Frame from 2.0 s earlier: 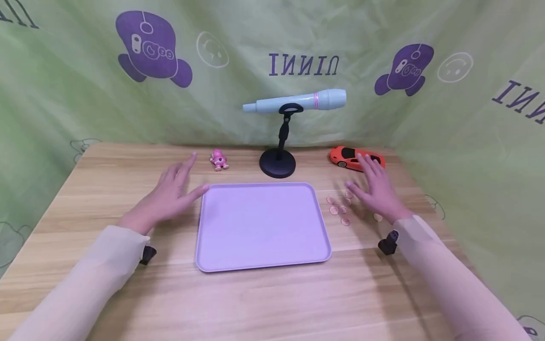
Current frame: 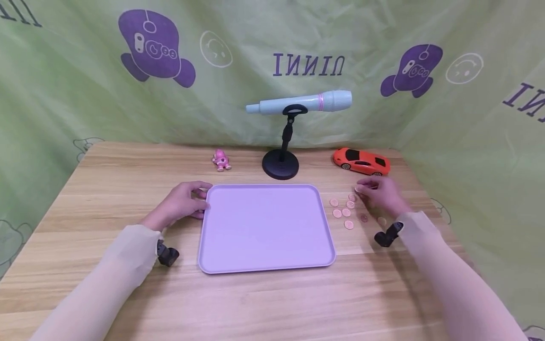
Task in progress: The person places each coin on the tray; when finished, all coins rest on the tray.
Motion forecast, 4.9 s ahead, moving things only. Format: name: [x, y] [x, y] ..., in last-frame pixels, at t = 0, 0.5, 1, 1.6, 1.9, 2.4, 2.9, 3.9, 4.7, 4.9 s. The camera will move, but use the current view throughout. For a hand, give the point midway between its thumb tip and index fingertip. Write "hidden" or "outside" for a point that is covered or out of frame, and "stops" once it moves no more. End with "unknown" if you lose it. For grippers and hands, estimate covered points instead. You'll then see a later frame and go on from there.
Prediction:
small pink coin: [357, 189] [300, 194] [259, 196] [237, 196] stops
right hand: [357, 187] [300, 190] [259, 195] [235, 196] [235, 196] [234, 197] [255, 196] [366, 203] [371, 204] [373, 206]

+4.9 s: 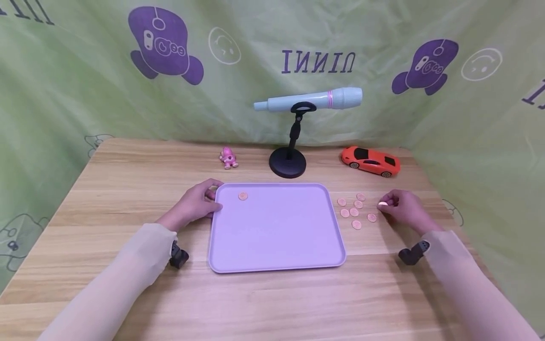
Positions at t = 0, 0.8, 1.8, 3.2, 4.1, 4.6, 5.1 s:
small pink coin: [382, 204] [329, 185] [265, 194] [261, 196] stops
right hand: [382, 206] [329, 184] [264, 194] [266, 193] [354, 192] [361, 198] [362, 197]

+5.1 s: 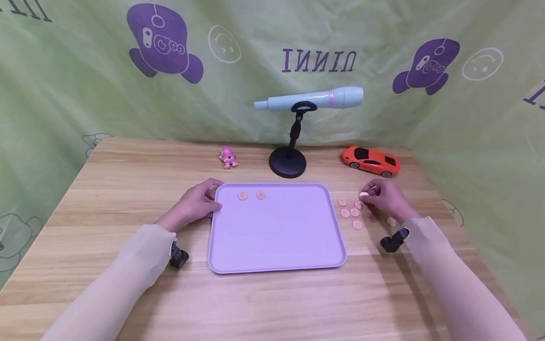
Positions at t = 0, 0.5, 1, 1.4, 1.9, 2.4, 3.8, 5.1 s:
small pink coin: [364, 195] [340, 185] [296, 192] [281, 194] stops
right hand: [363, 197] [338, 185] [296, 191] [281, 194] [278, 193] [277, 193] [340, 198] [341, 199]

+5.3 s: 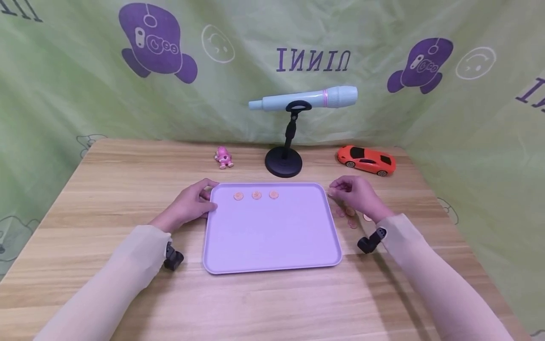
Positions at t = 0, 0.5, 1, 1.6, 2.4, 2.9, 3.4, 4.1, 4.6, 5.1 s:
small pink coin: [331, 192] [300, 193] [290, 192] stops
right hand: [331, 192] [300, 191] [289, 192] [289, 193] [288, 194] [300, 191] [345, 197] [354, 206] stops

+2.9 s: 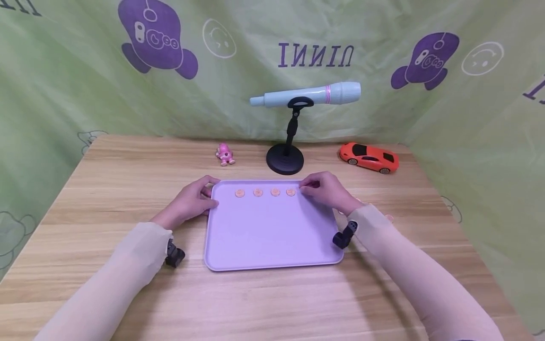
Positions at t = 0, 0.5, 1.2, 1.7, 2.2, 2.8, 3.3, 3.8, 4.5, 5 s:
small pink coin: hidden hidden [356, 201] [355, 201] [357, 200] [341, 193] [310, 191] [306, 192] stops
right hand: [302, 189] [347, 195] [356, 204] [356, 203] [357, 203] [342, 193] [311, 190] [305, 191] [306, 192] [322, 188]

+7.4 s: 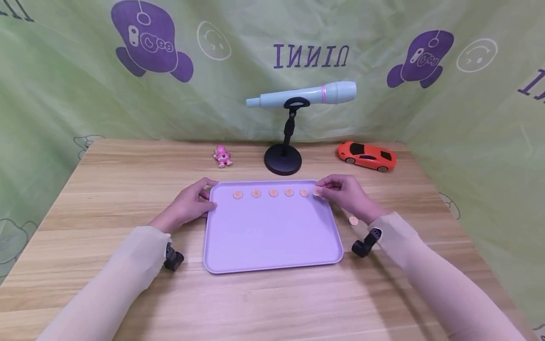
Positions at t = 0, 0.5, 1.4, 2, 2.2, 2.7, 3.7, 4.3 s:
small pink coin: [317, 192] [267, 203] [239, 210] stops
right hand: [317, 190] [267, 202] [238, 210] [238, 209] [238, 209] [266, 199] [349, 211] [352, 212]

